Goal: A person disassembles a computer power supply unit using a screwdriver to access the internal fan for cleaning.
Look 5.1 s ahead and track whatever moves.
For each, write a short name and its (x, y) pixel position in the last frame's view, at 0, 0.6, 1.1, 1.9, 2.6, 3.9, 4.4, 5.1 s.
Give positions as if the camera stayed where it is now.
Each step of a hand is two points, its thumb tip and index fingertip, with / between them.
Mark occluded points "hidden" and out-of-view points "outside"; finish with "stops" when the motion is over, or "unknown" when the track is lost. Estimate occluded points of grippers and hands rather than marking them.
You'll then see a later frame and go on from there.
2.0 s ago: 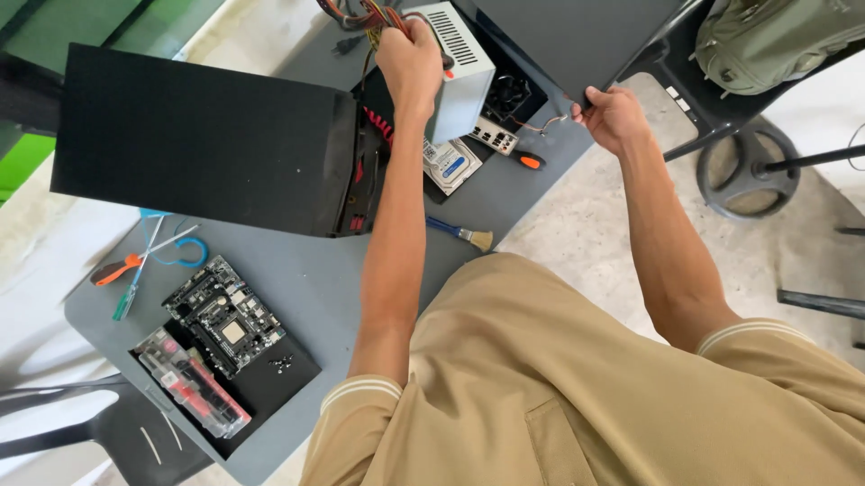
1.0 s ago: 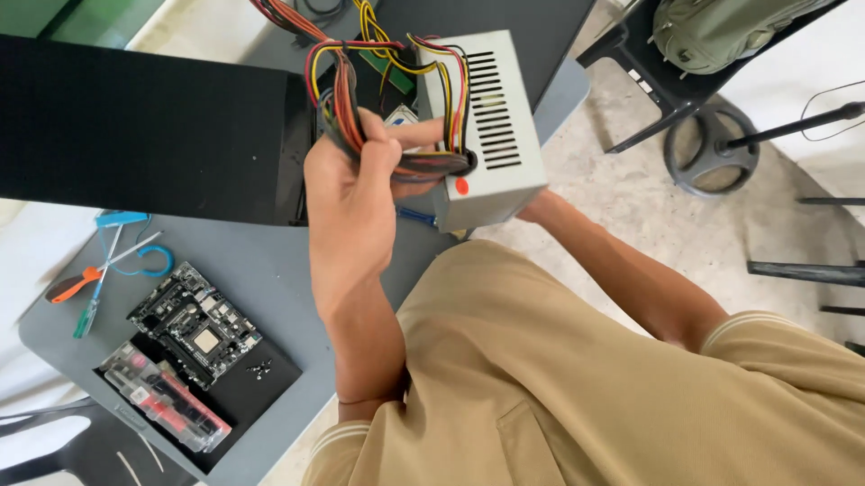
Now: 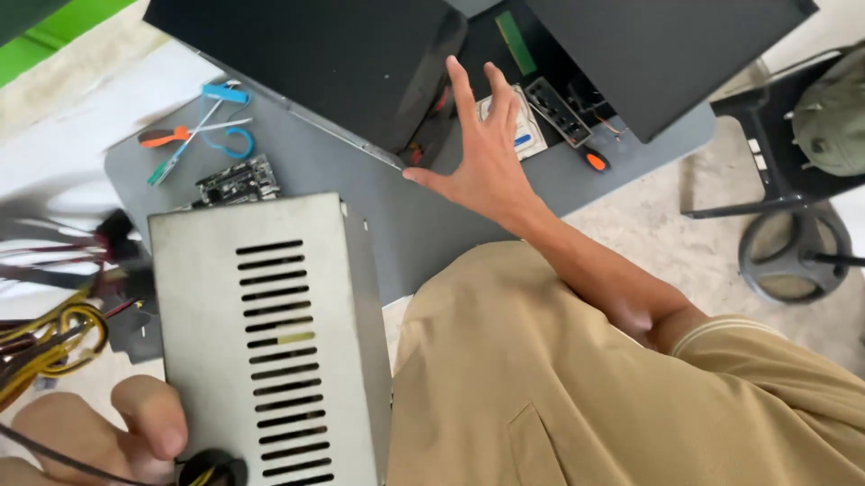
gray power supply unit with cables: (268, 344) (239, 337) (292, 263) (407, 202) (412, 199) (401, 226) (423, 231) (399, 241)
black computer case: (318, 61) (320, 95) (330, 104) (345, 121) (345, 121) (345, 121) (345, 121) hidden
left hand: (115, 455)/outside outside (170, 343)/(121, 294) (365, 188)/(371, 190) (346, 180)/(356, 189) (371, 153)/(387, 174) (391, 160)/(400, 180) (369, 162)/(369, 165)
right hand: (403, 172)/(449, 67) (395, 101)/(396, 34) (411, 89)/(430, 82) (431, 209)/(421, 161) (441, 235)/(414, 223) (418, 141)/(414, 116) (450, 203)/(455, 188) (334, 147)/(342, 158)

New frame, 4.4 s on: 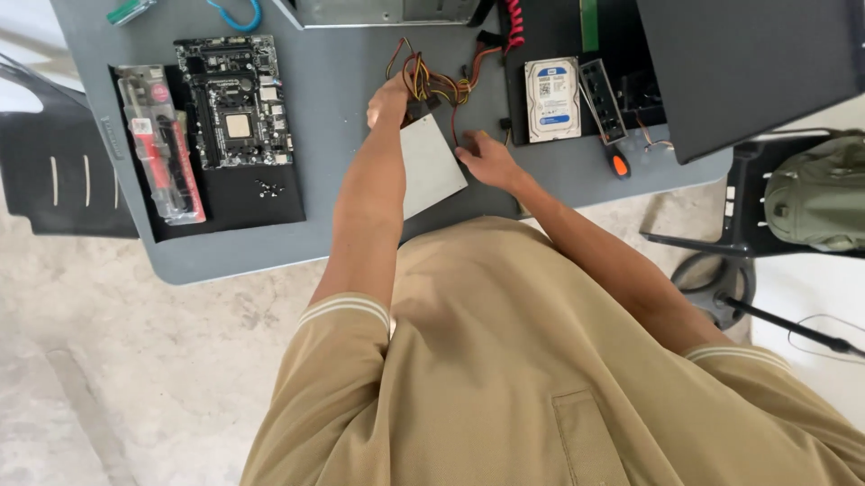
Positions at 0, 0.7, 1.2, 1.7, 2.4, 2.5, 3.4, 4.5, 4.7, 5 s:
gray power supply unit with cables: (420, 167) (412, 169) (425, 166) (417, 174) (404, 178) (401, 179) (413, 152) (425, 146) stops
blue and yellow paintbrush: (507, 171) (507, 171) (507, 171) (503, 171) (523, 108) (509, 86) (484, 142) (473, 128) stops
black and orange screwdriver: (616, 161) (616, 161) (616, 161) (616, 161) (616, 161) (616, 161) (616, 161) (609, 128) (628, 107) (615, 76)
left hand: (406, 78)/(407, 104) (388, 71)/(386, 74) (376, 90)/(375, 77) (415, 76)/(411, 94) (437, 88)/(444, 89) (447, 93)/(445, 100) (416, 116)/(406, 112) (432, 110)/(419, 107) (437, 107)/(424, 105) (406, 89)/(405, 74)
right hand: (456, 147)/(462, 132) (384, 32)/(381, 51) (483, 108)/(475, 121) (495, 174)/(501, 159) (493, 77)/(505, 79) (480, 56)/(488, 52) (474, 123)/(479, 120) (599, 144)/(607, 132) (621, 116)/(630, 104) (624, 71)/(626, 72)

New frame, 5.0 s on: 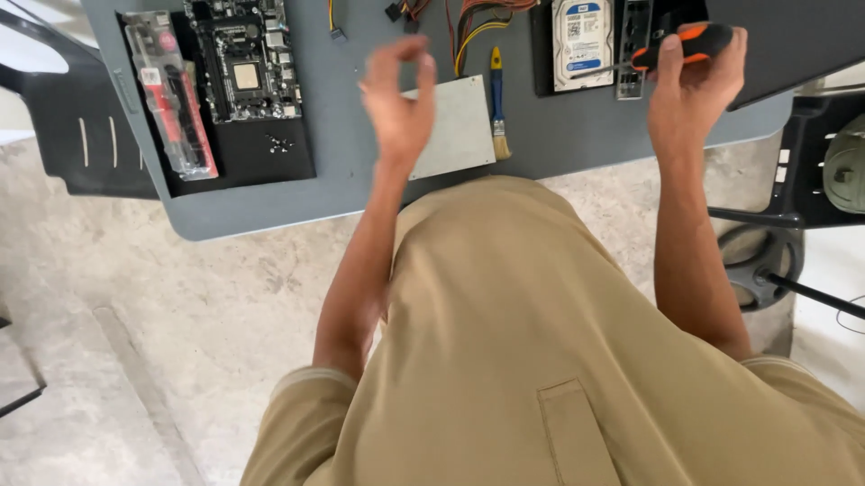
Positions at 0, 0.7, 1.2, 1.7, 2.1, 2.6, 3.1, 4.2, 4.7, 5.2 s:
black and orange screwdriver: (676, 49) (572, 72) (563, 78) (573, 96) (559, 79) (536, 63) (534, 64) (525, 65) (503, 60) (486, 60)
left hand: (423, 60)/(421, 44) (358, 43)/(357, 24) (310, 106)/(308, 89) (396, 45)/(390, 23) (431, 45)/(433, 17) (472, 95)/(473, 63) (474, 95)/(474, 66) (475, 96)/(476, 69) (475, 96)/(472, 70) (455, 64)/(447, 78)
right hand: (678, 37)/(680, 37) (562, 36)/(564, 34) (566, 33)/(570, 33) (566, 36)/(570, 39) (538, 31)/(546, 17) (505, 43)/(518, 27) (502, 47)/(514, 30) (496, 46)/(512, 33) (477, 53)/(490, 36) (457, 59)/(470, 29)

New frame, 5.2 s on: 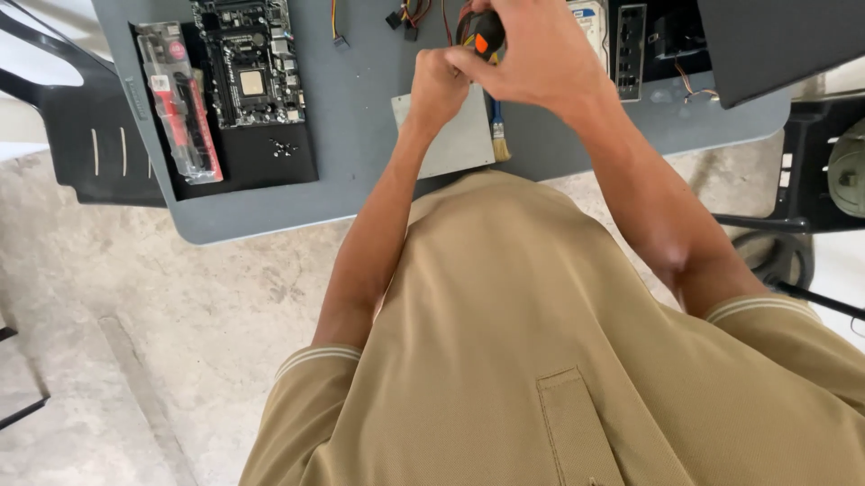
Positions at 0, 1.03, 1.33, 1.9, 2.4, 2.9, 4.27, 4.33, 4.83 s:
black and orange screwdriver: (484, 36) (473, 45) (473, 42) (474, 37) (475, 31) (476, 42) (473, 22) (461, 17) (473, 31)
left hand: (457, 66)/(449, 79) (493, 61)/(482, 67) (494, 91)/(464, 48) (491, 112)/(460, 70) (487, 110)/(457, 69) (486, 111)/(459, 65) (470, 44)/(450, 67) (477, 44)/(453, 63) (465, 57)/(448, 65)

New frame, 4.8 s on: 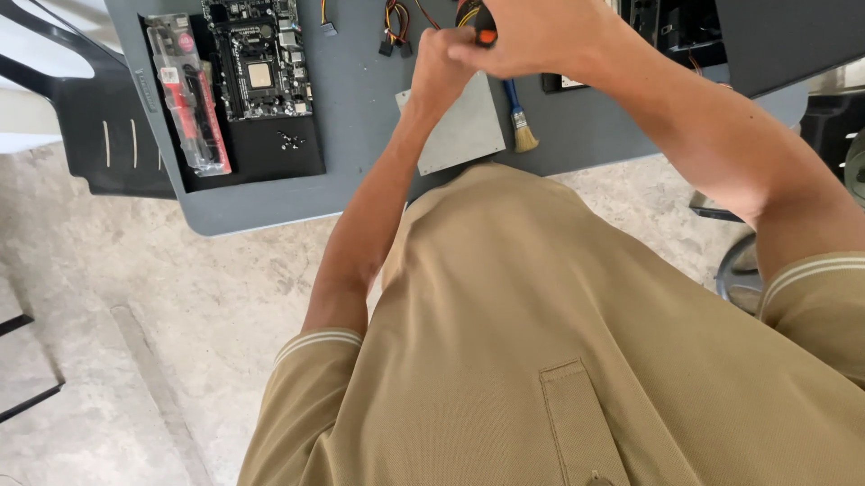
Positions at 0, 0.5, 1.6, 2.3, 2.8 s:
black and orange screwdriver: (480, 27) (480, 29) (541, 21) (601, 61) (481, 60)
small silver screw: hidden hidden (404, 65) (366, 110) (364, 104)
left hand: (471, 54)/(455, 61) (483, 46)/(460, 62) (404, 68)/(411, 56) (351, 113)/(363, 95) (431, 108)/(401, 90)
right hand: (466, 51)/(479, 14) (467, 42)/(485, 21) (604, 24)/(638, 24) (614, 77)/(598, 64) (490, 40)/(499, 42)

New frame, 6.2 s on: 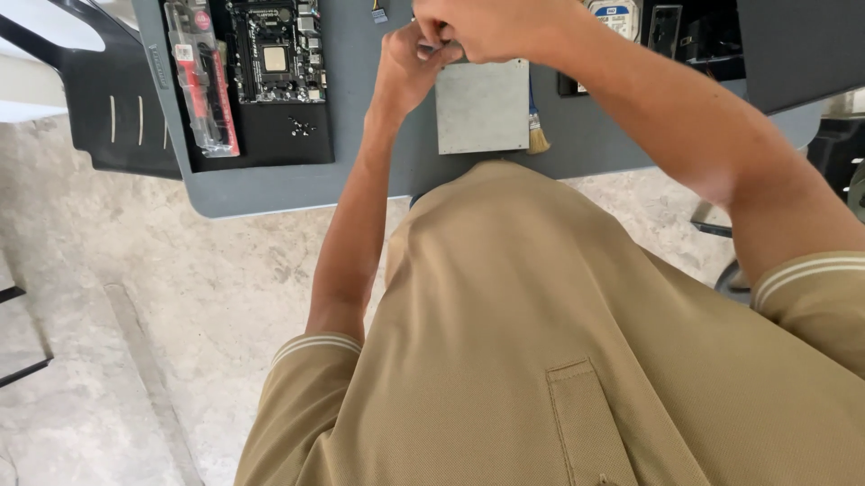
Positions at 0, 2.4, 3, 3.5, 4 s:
black and orange screwdriver: (443, 32) hidden hidden (585, 65) (597, 77)
small silver screw: hidden (442, 68) (439, 77) (364, 108) (380, 111)
left hand: (449, 47)/(446, 51) (439, 68)/(442, 67) (442, 73)/(437, 75) (372, 107)/(369, 99) (381, 112)/(377, 106)

